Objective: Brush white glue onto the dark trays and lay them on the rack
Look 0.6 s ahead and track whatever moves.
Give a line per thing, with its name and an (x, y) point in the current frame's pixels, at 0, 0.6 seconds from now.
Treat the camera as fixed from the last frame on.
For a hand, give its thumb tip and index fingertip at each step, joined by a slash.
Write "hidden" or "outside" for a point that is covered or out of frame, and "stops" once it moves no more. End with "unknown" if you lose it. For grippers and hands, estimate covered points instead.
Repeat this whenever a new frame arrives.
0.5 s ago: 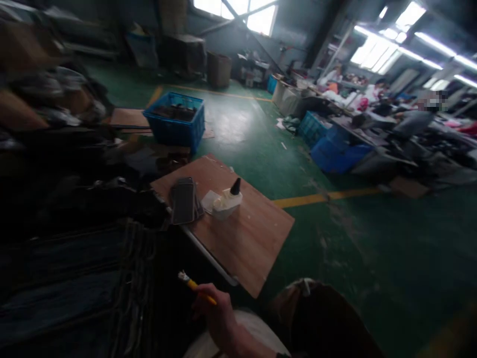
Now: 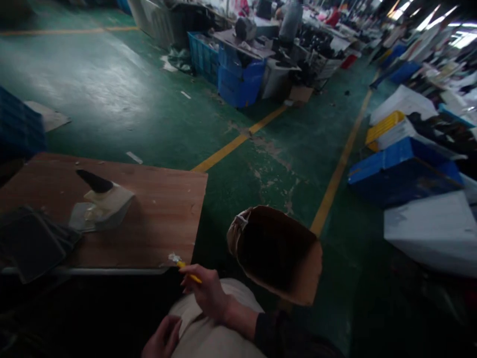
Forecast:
yellow-handled glue brush: (186, 270) (277, 263)
left hand: (190, 319)/(186, 321) (243, 263)/(241, 263)
right hand: (186, 281)/(180, 272) (280, 269)/(276, 264)

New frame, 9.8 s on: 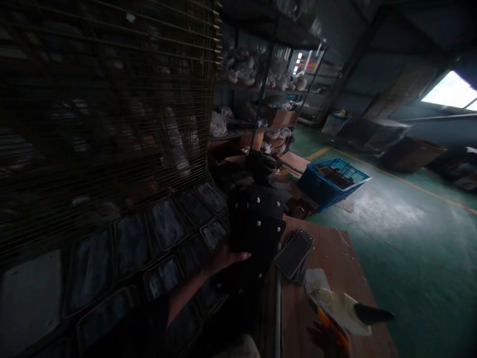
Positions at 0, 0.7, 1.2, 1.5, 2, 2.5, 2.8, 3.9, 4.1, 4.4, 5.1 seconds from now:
yellow-handled glue brush: (325, 318) (305, 245) (324, 277) (337, 300) (332, 299) (327, 297) (329, 301) (331, 295) (327, 267) (284, 215) (257, 211)
left hand: (250, 255)/(250, 240) (247, 231)/(252, 232) (238, 233)/(249, 232) (246, 242)/(249, 238) (252, 245)/(243, 247) (258, 244)/(247, 248) (260, 244)/(247, 246) (253, 241)/(248, 244) (253, 243)/(248, 247) (252, 246)/(246, 251) (249, 251)/(242, 260)
right hand: (329, 323)/(327, 315) (307, 247)/(308, 246) unknown

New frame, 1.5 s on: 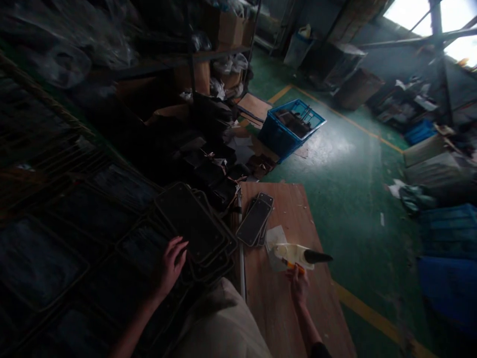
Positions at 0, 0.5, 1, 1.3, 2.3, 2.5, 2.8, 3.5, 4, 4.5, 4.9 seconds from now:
yellow-handled glue brush: (292, 266) (288, 260) (284, 255) (286, 260) (287, 260) (284, 239) (231, 204) (185, 213) (207, 214) stops
dark rectangular tray: (190, 222) (190, 221) (191, 221) (191, 221) (193, 223) (195, 226) (194, 229) stops
left hand: (184, 251)/(189, 242) (194, 252)/(184, 255) (202, 249)/(189, 256) (204, 247)/(189, 253) (193, 249)/(191, 249) (192, 253)/(191, 253) (193, 255)/(187, 260) (190, 263)/(186, 271) stops

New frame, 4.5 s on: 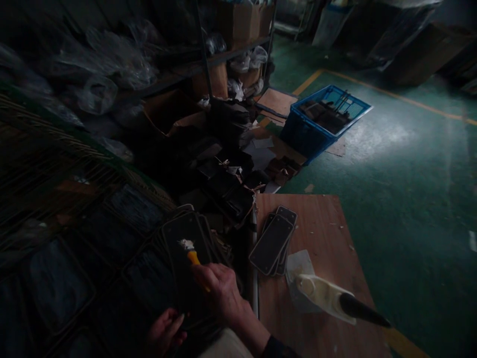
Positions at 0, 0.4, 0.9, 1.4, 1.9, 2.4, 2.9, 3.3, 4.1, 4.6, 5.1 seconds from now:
yellow-handled glue brush: (195, 260) (197, 260) (183, 239) (181, 247) (187, 339) (165, 250) (169, 304) (181, 278) (173, 249) (180, 325) (195, 281)
left hand: (189, 313)/(181, 315) (186, 311)/(182, 315) (182, 312)/(180, 315) (179, 314)/(179, 317) (175, 319)/(176, 318) stops
right hand: (198, 282)/(192, 270) (203, 279)/(195, 270) (194, 250)/(181, 245) (195, 257)/(183, 254) (199, 347)/(192, 349) (165, 256)/(164, 249) (180, 309)/(173, 308) (187, 275)/(187, 274) (176, 255)/(174, 251) (194, 340)/(184, 342) (208, 292)/(203, 285)

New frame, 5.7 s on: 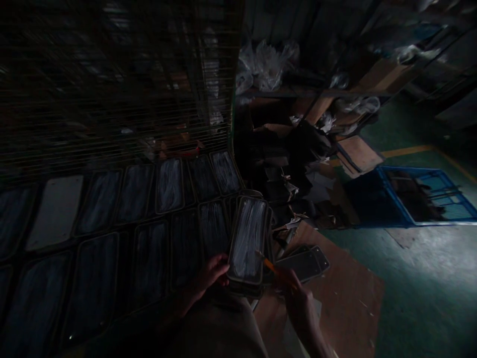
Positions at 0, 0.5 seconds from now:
yellow-handled glue brush: (269, 265) (267, 221)
right hand: (281, 281)/(276, 273) (274, 238)/(266, 230)

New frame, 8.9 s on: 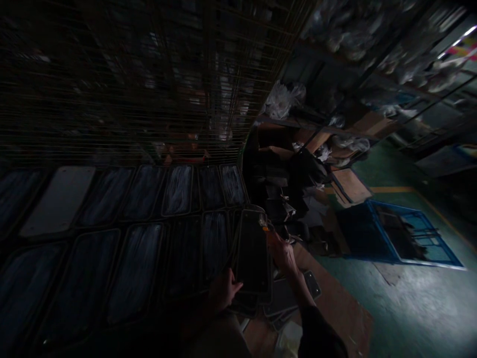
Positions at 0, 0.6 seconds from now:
yellow-handled glue brush: (266, 229) (267, 259)
right hand: (272, 241)/(265, 232) (277, 274)/(267, 265)

